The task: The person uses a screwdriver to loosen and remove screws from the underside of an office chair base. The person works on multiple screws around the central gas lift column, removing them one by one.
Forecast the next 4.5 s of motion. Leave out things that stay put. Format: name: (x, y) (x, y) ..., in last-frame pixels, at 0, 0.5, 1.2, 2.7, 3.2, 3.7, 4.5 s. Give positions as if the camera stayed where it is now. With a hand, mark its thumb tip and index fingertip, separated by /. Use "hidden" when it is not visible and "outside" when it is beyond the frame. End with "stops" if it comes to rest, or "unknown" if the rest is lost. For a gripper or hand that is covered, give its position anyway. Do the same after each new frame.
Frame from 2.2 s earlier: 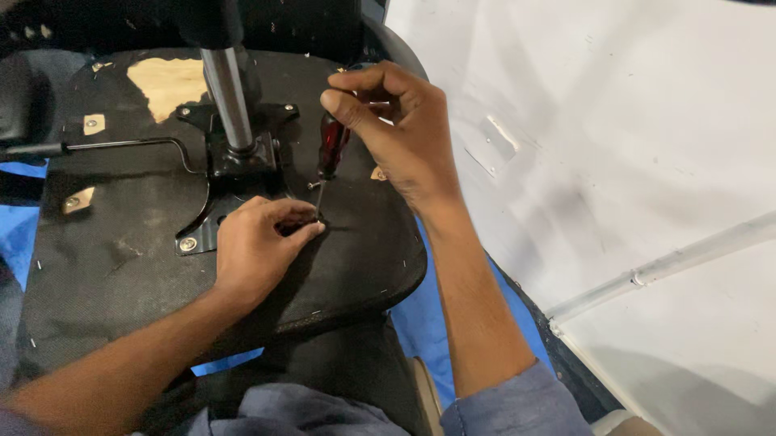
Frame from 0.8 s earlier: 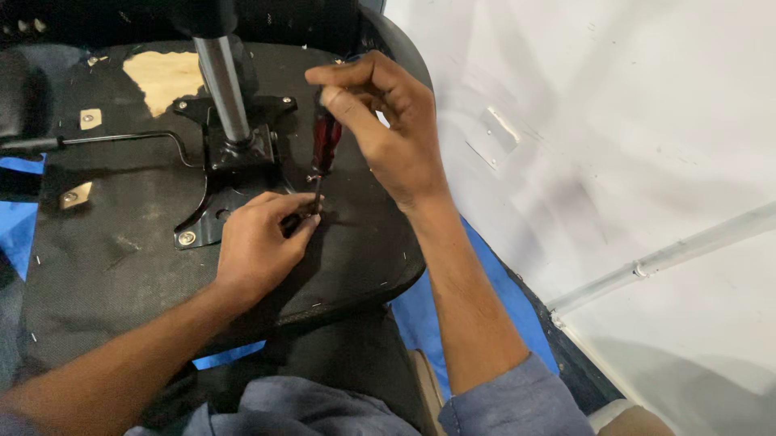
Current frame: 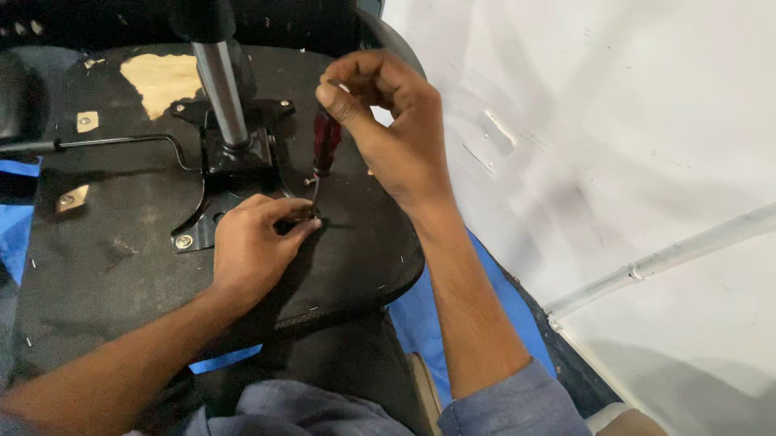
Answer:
red-handled screwdriver: (325, 142) (324, 148) (327, 148) (313, 137) (306, 141) (303, 145) (328, 121)
right hand: (320, 92)/(328, 84) (303, 103)/(326, 102) (306, 100)/(329, 94) (316, 99)/(319, 81) (303, 98)/(307, 78) (295, 102)/(296, 84) (300, 93)/(309, 79)

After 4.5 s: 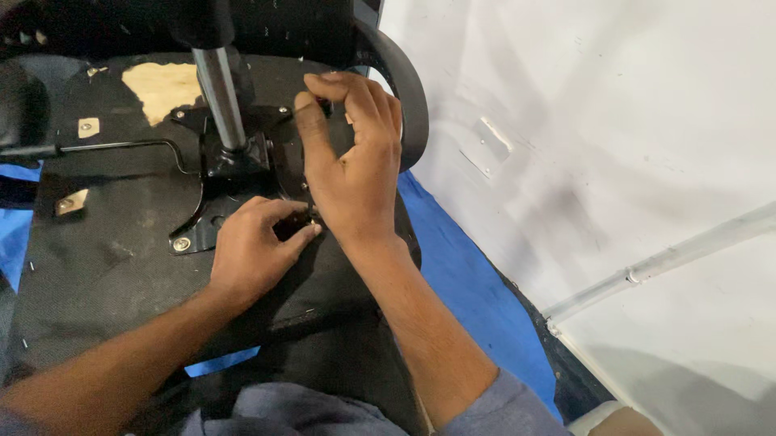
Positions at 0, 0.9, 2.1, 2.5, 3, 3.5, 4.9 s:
right hand: (297, 98)/(305, 84) (293, 93)/(300, 83) (290, 113)/(313, 114) (294, 114)/(314, 110) (285, 113)/(316, 115) (281, 112)/(303, 115) (285, 106)/(307, 104)

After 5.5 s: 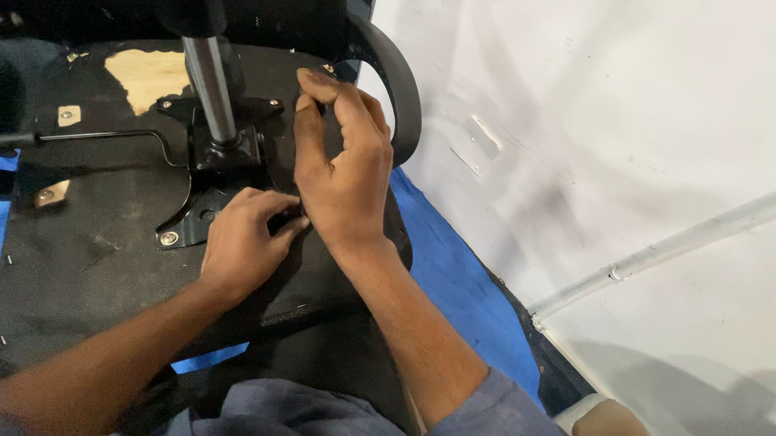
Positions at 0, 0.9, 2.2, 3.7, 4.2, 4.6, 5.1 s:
right hand: (297, 102)/(296, 88) (281, 97)/(289, 94) (292, 98)/(295, 86) (282, 101)/(289, 100) (290, 98)/(302, 95) (298, 95)/(306, 87) (309, 96)/(317, 82)

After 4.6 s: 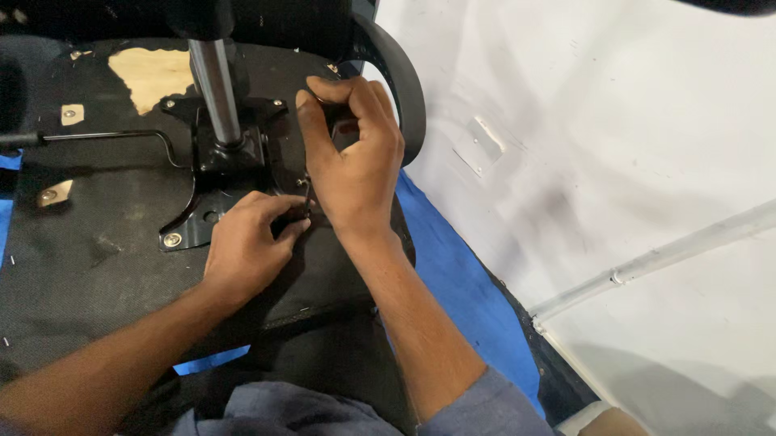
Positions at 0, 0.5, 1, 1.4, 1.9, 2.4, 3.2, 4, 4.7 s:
red-handled screwdriver: (327, 127) (336, 124) (322, 122) (312, 129) (316, 126) (326, 121) (319, 133) stops
right hand: (302, 96)/(310, 88) (313, 98)/(322, 84) (293, 107)/(300, 98) (281, 100)/(290, 95) (290, 111)/(296, 94) (296, 106)/(304, 98) (287, 112)/(308, 109) (279, 108)/(296, 109) (286, 114)/(300, 114)

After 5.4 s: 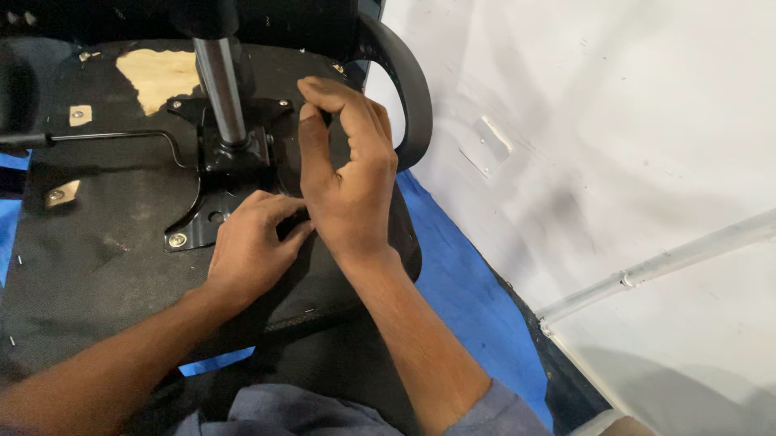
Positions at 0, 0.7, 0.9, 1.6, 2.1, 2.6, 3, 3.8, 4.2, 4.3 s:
red-handled screwdriver: (327, 124) (322, 131) (325, 126) (313, 138) (324, 137) (327, 143) (328, 143) (327, 130) (317, 141) (314, 132)
right hand: (299, 107)/(299, 90) (288, 105)/(305, 101) (291, 103)/(300, 98) (274, 108)/(297, 118) (297, 114)/(313, 123) (291, 111)/(309, 114) (295, 109)/(310, 113) (294, 106)/(301, 96) (283, 110)/(301, 111) (283, 114)/(293, 115)

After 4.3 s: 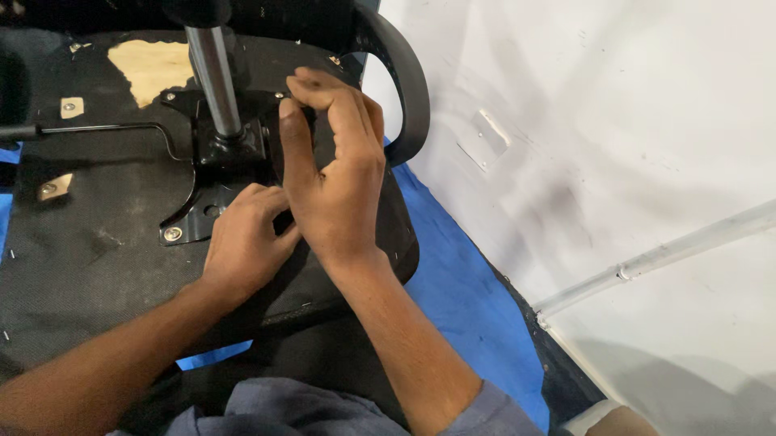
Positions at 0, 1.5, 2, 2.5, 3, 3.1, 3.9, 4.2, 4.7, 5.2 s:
red-handled screwdriver: (309, 124) (308, 126) (320, 134) (326, 130) (330, 128) (335, 126) (331, 124) stops
right hand: (278, 104)/(288, 106) (281, 108)/(287, 99) (290, 113)/(299, 102) (292, 103)/(303, 103) (294, 94)/(310, 98) (299, 97)/(321, 102) (290, 99)/(304, 103) (289, 100)/(302, 111) (290, 100)/(304, 110) (299, 108)/(309, 103)

